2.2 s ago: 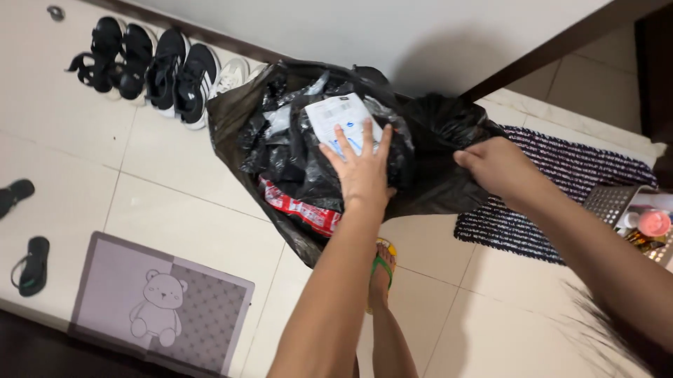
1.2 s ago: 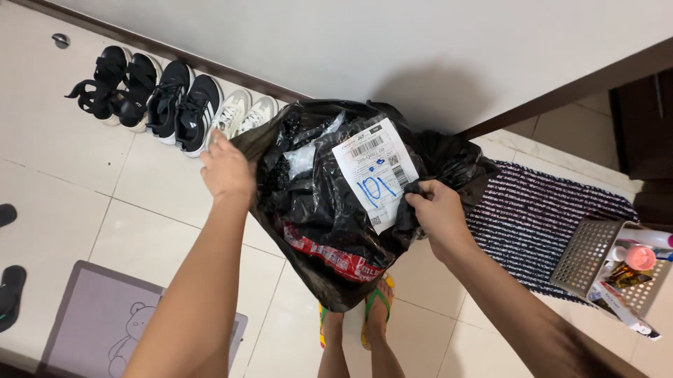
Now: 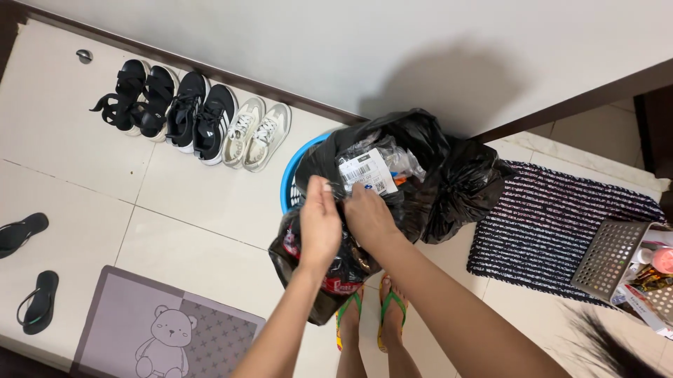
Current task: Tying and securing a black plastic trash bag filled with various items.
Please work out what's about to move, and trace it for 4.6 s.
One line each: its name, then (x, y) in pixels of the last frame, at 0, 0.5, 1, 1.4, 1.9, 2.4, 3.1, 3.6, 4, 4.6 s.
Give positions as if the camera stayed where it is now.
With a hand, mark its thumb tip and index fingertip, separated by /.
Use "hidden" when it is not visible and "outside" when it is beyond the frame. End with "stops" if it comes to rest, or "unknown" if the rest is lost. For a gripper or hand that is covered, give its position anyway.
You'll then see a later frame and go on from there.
open black trash bag filled with packaging: (352, 205) (351, 203) (359, 203) (363, 200) (366, 201) (369, 203) (366, 196) (362, 201) (360, 201) (359, 196)
left hand: (326, 185)/(331, 188) (349, 191)/(339, 170) (372, 192)/(367, 164) (384, 223)/(380, 186) (369, 181)/(369, 177) (376, 201)/(365, 168) (382, 168)/(384, 169) (390, 202)/(378, 202) (374, 188)/(372, 192) (360, 174)/(347, 160)
right hand: (353, 211)/(351, 208) (377, 181)/(370, 181) (390, 171)/(378, 173) (377, 180)/(379, 175) (421, 174)/(428, 165) (435, 227)/(462, 207) (393, 181)/(390, 194) (389, 180)/(388, 195) (386, 209)/(388, 169) (385, 187)/(383, 175)

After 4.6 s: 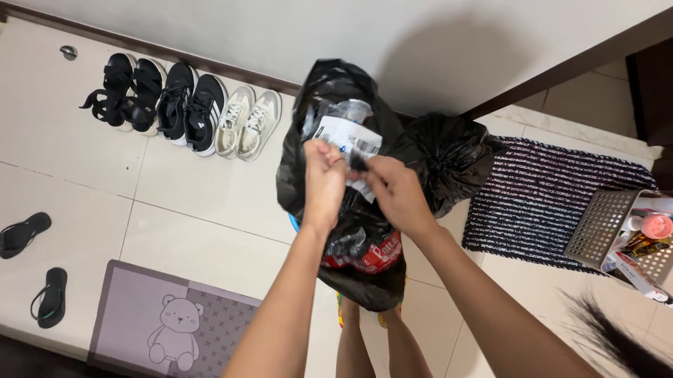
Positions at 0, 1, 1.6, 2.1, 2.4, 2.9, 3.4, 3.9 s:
open black trash bag filled with packaging: (344, 185) (329, 190) (333, 189) (333, 184) (341, 192) (340, 193) (330, 184) (328, 183)
left hand: (344, 163)/(330, 150) (272, 205)/(263, 212) (331, 188)/(334, 186) (343, 186)/(341, 186) (340, 187)/(344, 183) (335, 178)/(329, 183) (319, 179)/(314, 157) (317, 165)/(316, 161)
right hand: (368, 174)/(366, 163) (358, 173)/(358, 181) (343, 176)/(341, 182) (350, 172)/(343, 173) (343, 182)/(336, 180) (332, 199)/(340, 194) (332, 175)/(334, 187) (329, 171)/(329, 183)

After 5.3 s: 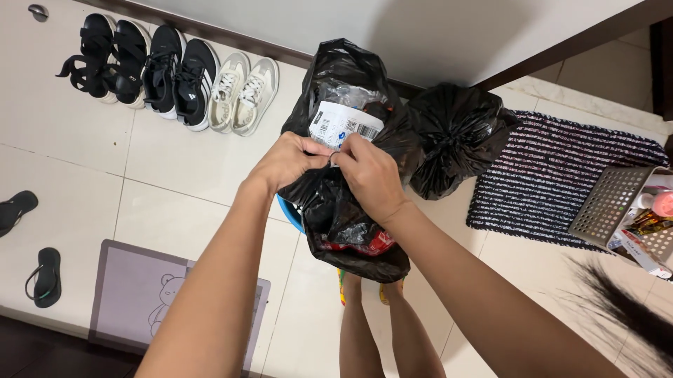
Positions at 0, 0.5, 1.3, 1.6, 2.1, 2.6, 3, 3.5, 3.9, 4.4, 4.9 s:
left hand: (327, 163)/(333, 155) (323, 143)/(320, 147) (335, 156)/(336, 156) (334, 165)/(337, 156) (328, 159)/(340, 157) (319, 158)/(322, 151) (333, 158)/(339, 160) (329, 150)/(329, 151) (341, 148)/(339, 146) (341, 163)/(339, 156) (344, 160)/(338, 157)
right hand: (341, 161)/(338, 159) (345, 156)/(346, 157) (352, 171)/(359, 170) (360, 191)/(369, 188) (352, 152)/(344, 159) (352, 157)/(355, 170) (363, 147)/(357, 158) (356, 150)/(360, 138) (346, 161)/(346, 153) (352, 152)/(349, 149) (349, 148)/(346, 146)

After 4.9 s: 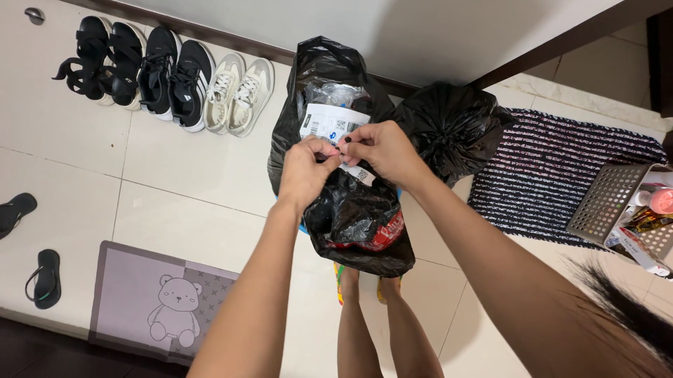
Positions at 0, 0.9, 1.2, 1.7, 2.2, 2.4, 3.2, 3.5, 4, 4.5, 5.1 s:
left hand: (340, 160)/(335, 158) (337, 156)/(336, 142) (340, 154)/(343, 148) (341, 157)/(338, 152) (341, 155)/(339, 153) (339, 157)/(338, 154) (346, 156)/(341, 157) (338, 149)/(338, 152) (334, 148)/(329, 148) (321, 146)/(324, 144) (319, 149)/(319, 145)
right hand: (345, 148)/(342, 146) (347, 152)/(353, 149) (349, 150)/(357, 150) (352, 154)/(349, 145) (352, 156)/(349, 149) (351, 158)/(346, 151) (353, 152)/(349, 141) (351, 155)/(353, 149) (355, 159)/(352, 150) (342, 165)/(350, 169) (341, 151)/(335, 158)

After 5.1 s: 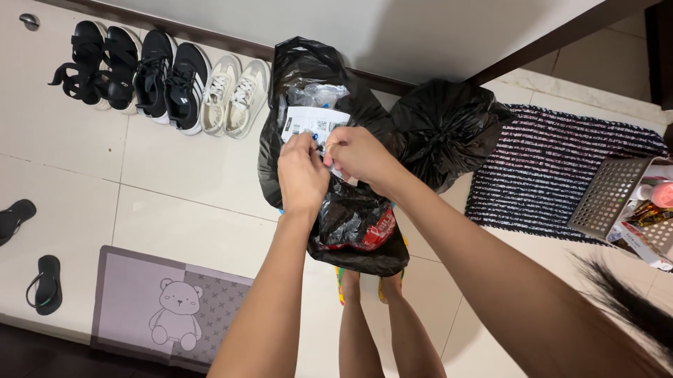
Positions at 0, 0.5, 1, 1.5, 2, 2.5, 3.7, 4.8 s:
left hand: (312, 151)/(312, 148) (316, 157)/(313, 157) (320, 147)/(325, 148) (332, 155)/(332, 150) (332, 156)/(328, 151) (330, 159)/(326, 158) (317, 145)/(318, 144) (339, 184)/(338, 162)
right hand: (333, 153)/(328, 160) (336, 145)/(333, 153) (333, 151)/(332, 144) (342, 148)/(339, 144) (342, 145)/(337, 142) (341, 147)/(337, 144) (345, 163)/(347, 158) (333, 145)/(331, 144)

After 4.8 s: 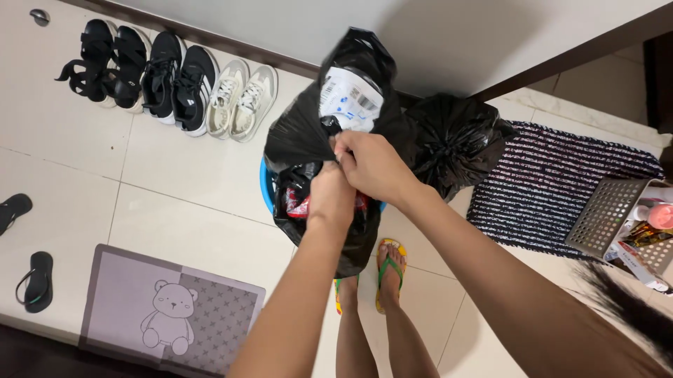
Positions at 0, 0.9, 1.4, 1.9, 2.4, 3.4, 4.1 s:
open black trash bag filled with packaging: (335, 152) (340, 152) (334, 160) (334, 166) (321, 157) (328, 170) (328, 184)
left hand: (344, 190)/(343, 168) (351, 169)/(345, 141) (337, 146)/(338, 147) (347, 175)/(344, 146) (330, 192)/(329, 170) (337, 223)/(312, 197) (335, 197)/(329, 169)
right hand: (343, 152)/(340, 151) (349, 161)/(345, 159) (343, 173)/(340, 173) (342, 172)/(336, 169) (353, 196)/(338, 154) (341, 178)/(347, 171) (330, 196)/(329, 195)

